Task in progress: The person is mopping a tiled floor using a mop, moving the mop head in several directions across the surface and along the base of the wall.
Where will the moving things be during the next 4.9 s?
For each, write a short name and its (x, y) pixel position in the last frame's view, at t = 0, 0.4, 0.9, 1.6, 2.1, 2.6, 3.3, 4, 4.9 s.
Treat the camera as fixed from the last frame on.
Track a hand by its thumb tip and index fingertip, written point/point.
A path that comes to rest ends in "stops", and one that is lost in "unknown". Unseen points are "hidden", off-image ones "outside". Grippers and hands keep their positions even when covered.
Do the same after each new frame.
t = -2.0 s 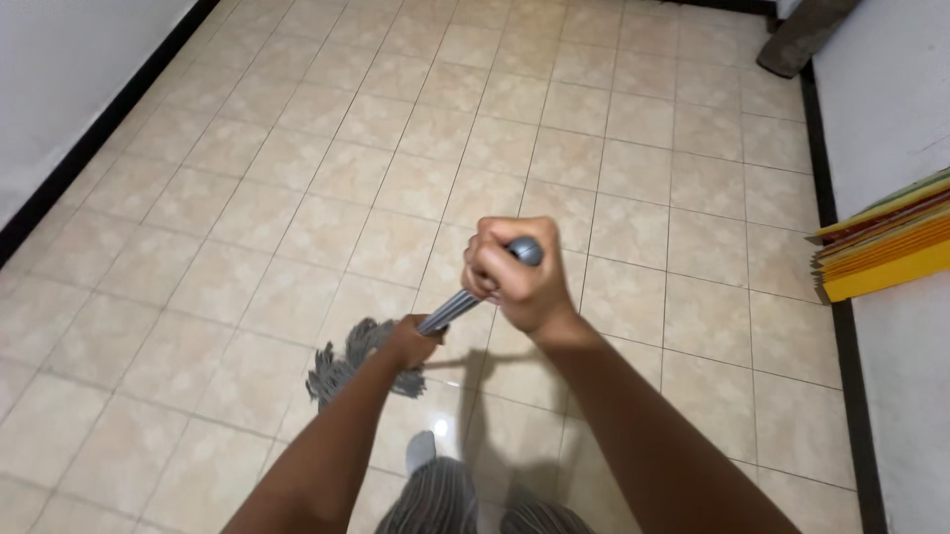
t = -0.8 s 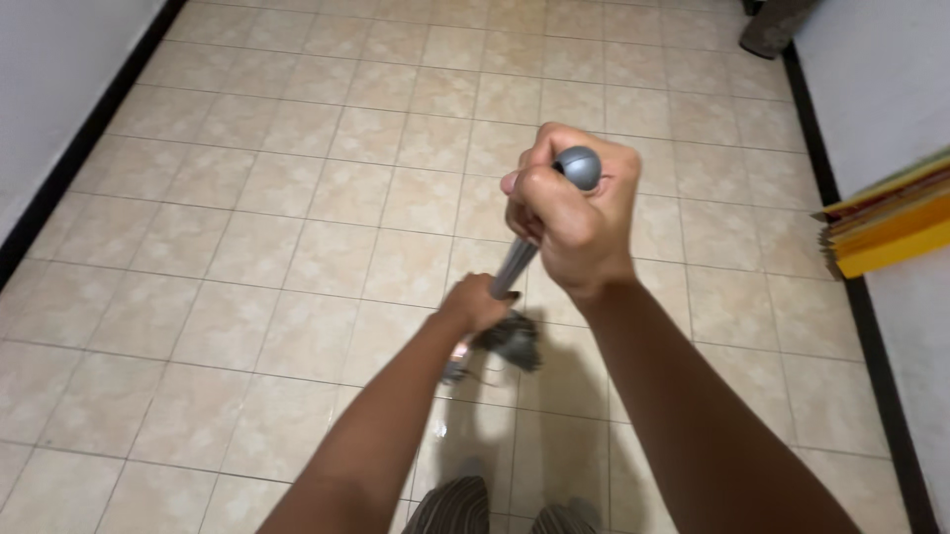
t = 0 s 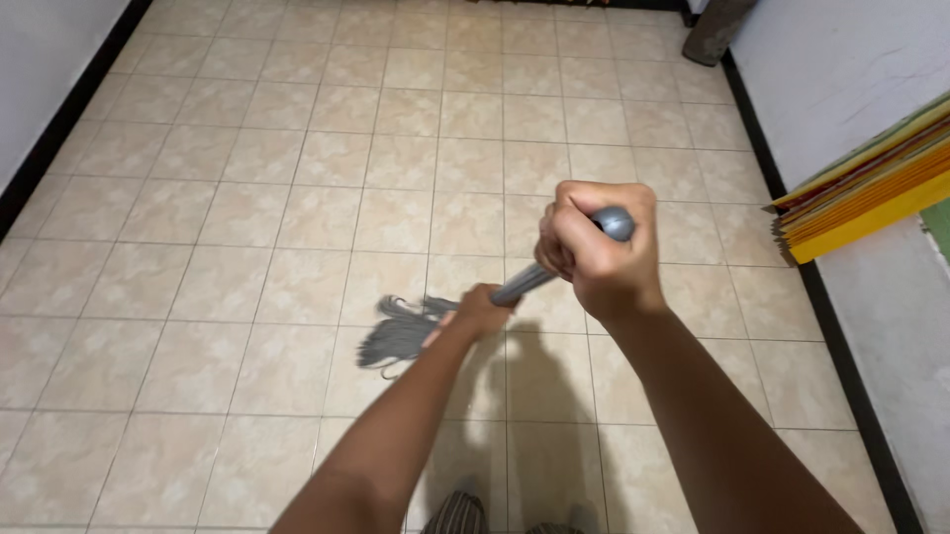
grey string mop: (505, 295) (562, 318) (426, 308) (475, 314) (550, 325) (421, 337) (499, 338) (529, 358) (382, 360)
left hand: (521, 300)/(510, 308) (578, 330)/(575, 324) (448, 316)/(434, 321) (494, 326)/(480, 341) (565, 331)/(560, 343) (427, 343)/(419, 347) (512, 355)/(506, 361) (544, 371)/(527, 380) (407, 368)/(403, 374)
right hand: (562, 218)/(587, 255) (541, 248)/(564, 271) (457, 196)/(469, 223) (532, 197)/(532, 240) (532, 235)/(549, 265) (486, 244)/(485, 266) (549, 201)/(549, 243) (513, 241)/(526, 272) (426, 239)/(430, 275)

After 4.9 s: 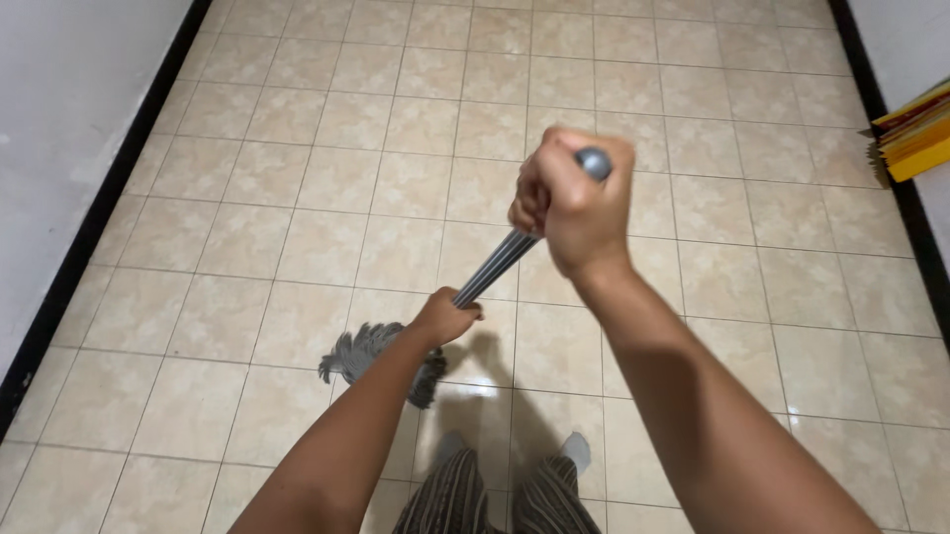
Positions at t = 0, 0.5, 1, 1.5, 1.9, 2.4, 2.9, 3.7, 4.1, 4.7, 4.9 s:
grey string mop: (466, 297) (585, 292) (512, 273) (410, 273) (475, 265) (554, 318) (480, 267) (540, 261) (554, 311) (446, 261) (399, 276)
left hand: (479, 313)/(474, 318) (610, 302)/(578, 321) (535, 280)/(506, 295) (438, 279)/(418, 285) (502, 281)/(472, 299) (577, 271)/(580, 262) (496, 279)/(477, 288) (552, 276)/(536, 292) (615, 250)/(609, 249) (460, 277)/(442, 275) (408, 283)/(404, 294)
right hand: (543, 157)/(546, 196) (584, 171)/(602, 207) (533, 154)/(541, 180) (446, 192)/(459, 220) (490, 142)/(512, 188) (495, 189)/(525, 211) (501, 154)/(515, 182) (576, 161)/(595, 200) (540, 221)/(568, 239) (470, 183)/(476, 199) (436, 225)/(448, 242)

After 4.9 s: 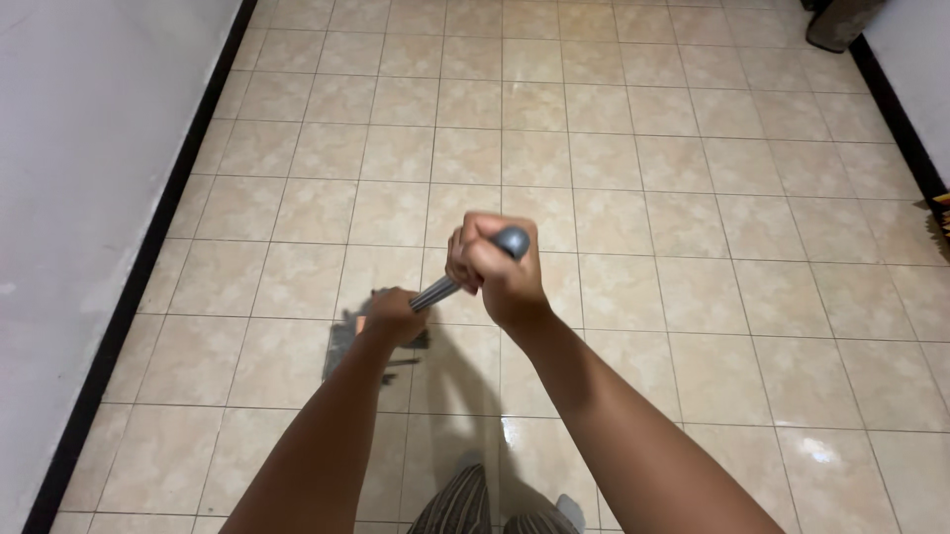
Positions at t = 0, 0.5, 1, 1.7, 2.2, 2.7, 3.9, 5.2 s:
grey string mop: (423, 301) (491, 297) (565, 386) (415, 326) (480, 306) (499, 304) (502, 375) (372, 300)
left hand: (425, 307)/(421, 318) (497, 313)/(485, 322) (603, 334)/(606, 326) (419, 335)/(411, 345) (493, 316)/(481, 320) (527, 307)/(527, 304) (549, 328)/(553, 327) (405, 302)/(410, 304)
right hand: (473, 251)/(486, 268) (554, 191)/(573, 228) (530, 250)/(561, 276) (464, 263)/(478, 284) (525, 216)/(535, 252) (489, 217)/(505, 249) (459, 255)/(484, 284) (358, 215)/(376, 248)

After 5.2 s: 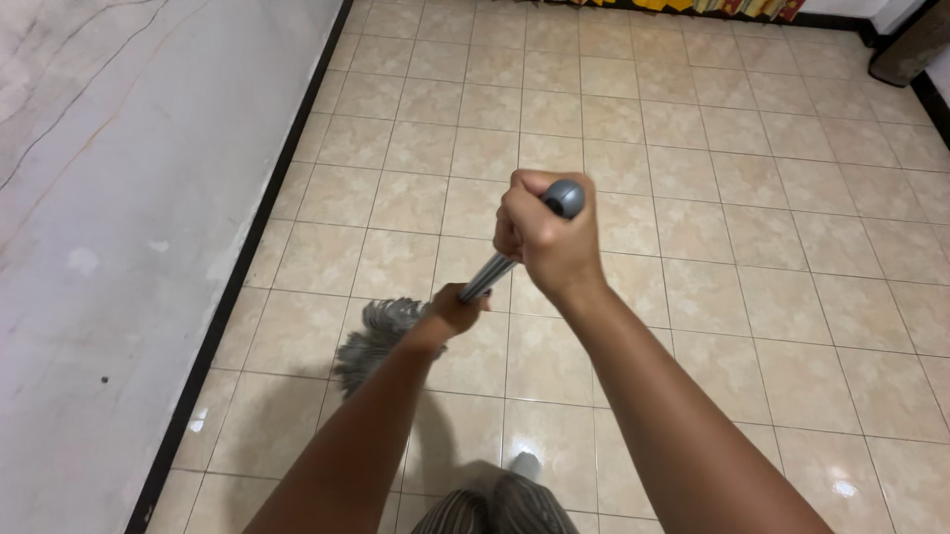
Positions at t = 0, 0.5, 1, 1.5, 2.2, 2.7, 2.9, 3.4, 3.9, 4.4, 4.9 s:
grey string mop: (472, 291) (513, 355) (435, 278) (344, 290) (458, 301) (349, 303) (302, 302) (223, 330) (141, 413) (180, 399) (260, 304)
left hand: (484, 298)/(487, 300) (566, 307)/(568, 280) (466, 292)/(452, 300) (365, 298)/(365, 305) (505, 312)/(507, 316) (403, 317)/(400, 328) (352, 312)/(351, 320) (280, 324)/(279, 327) (207, 402)/(211, 421) (239, 392)/(244, 403) (317, 303)/(322, 312)
right hand: (514, 200)/(532, 234) (476, 227)/(501, 250) (389, 167)/(398, 189) (359, 220)/(384, 238) (380, 203)/(396, 225) (253, 210)/(269, 222) (245, 223)/(262, 245) (173, 275)/(196, 290) (58, 330)/(94, 333) (113, 286)/(138, 306) (169, 250)/(187, 271)

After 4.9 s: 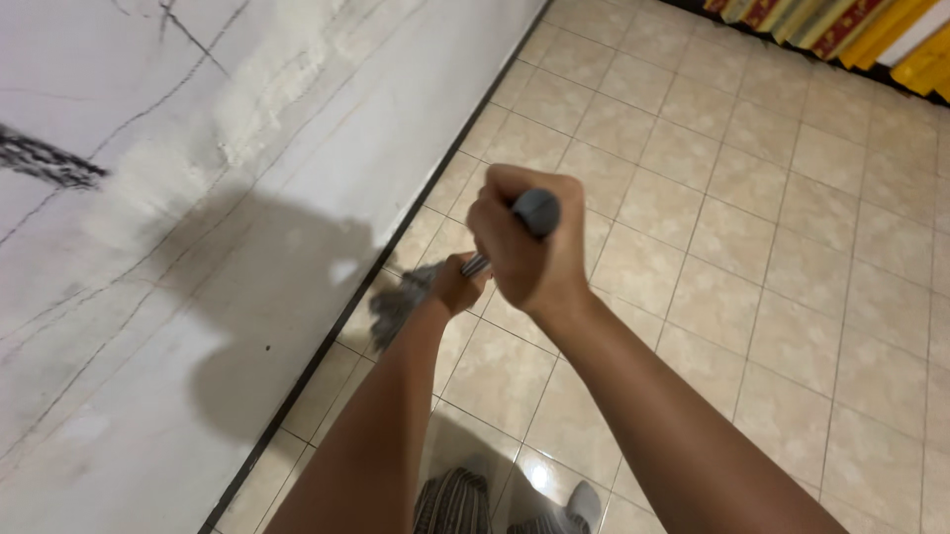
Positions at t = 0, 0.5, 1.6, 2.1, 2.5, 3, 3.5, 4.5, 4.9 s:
grey string mop: (473, 267) (466, 264) (514, 272) (564, 286) (562, 327) (719, 376) (742, 404) (631, 372) (696, 407)
left hand: (487, 269)/(488, 280) (483, 268)/(467, 275) (561, 272)/(558, 280) (556, 282)/(544, 291) (546, 323)/(535, 330) (701, 375)/(678, 389) (731, 402)/(722, 408) (601, 372)/(593, 380) (691, 403)/(676, 413)
right hand: (489, 205)/(508, 236) (490, 165)/(513, 186) (603, 250)/(625, 272) (678, 238)/(708, 258) (713, 263)/(739, 291) (938, 297)/outside (836, 332)/(845, 363) (844, 310)/(837, 347) (804, 310)/(816, 356)

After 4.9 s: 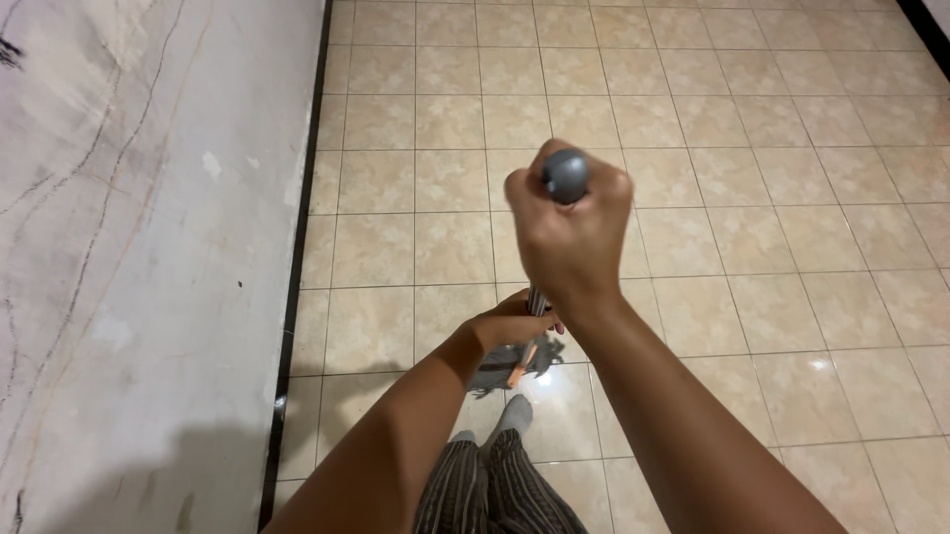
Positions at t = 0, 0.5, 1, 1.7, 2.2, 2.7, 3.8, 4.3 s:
grey string mop: (537, 306) (495, 293) (448, 303) (487, 295) (494, 287) (464, 273) (426, 300) (545, 342)
left hand: (567, 310)/(559, 323) (512, 310)/(501, 324) (451, 316)/(462, 318) (491, 295)/(507, 289) (499, 291)/(512, 287) (470, 281)/(470, 278) (438, 293)/(449, 297) (571, 341)/(578, 342)
right hand: (528, 173)/(544, 210) (560, 148)/(570, 187) (520, 217)/(531, 258) (549, 231)/(562, 266) (547, 199)/(562, 239) (507, 239)/(526, 259) (481, 219)/(503, 254) (488, 242)/(519, 282)

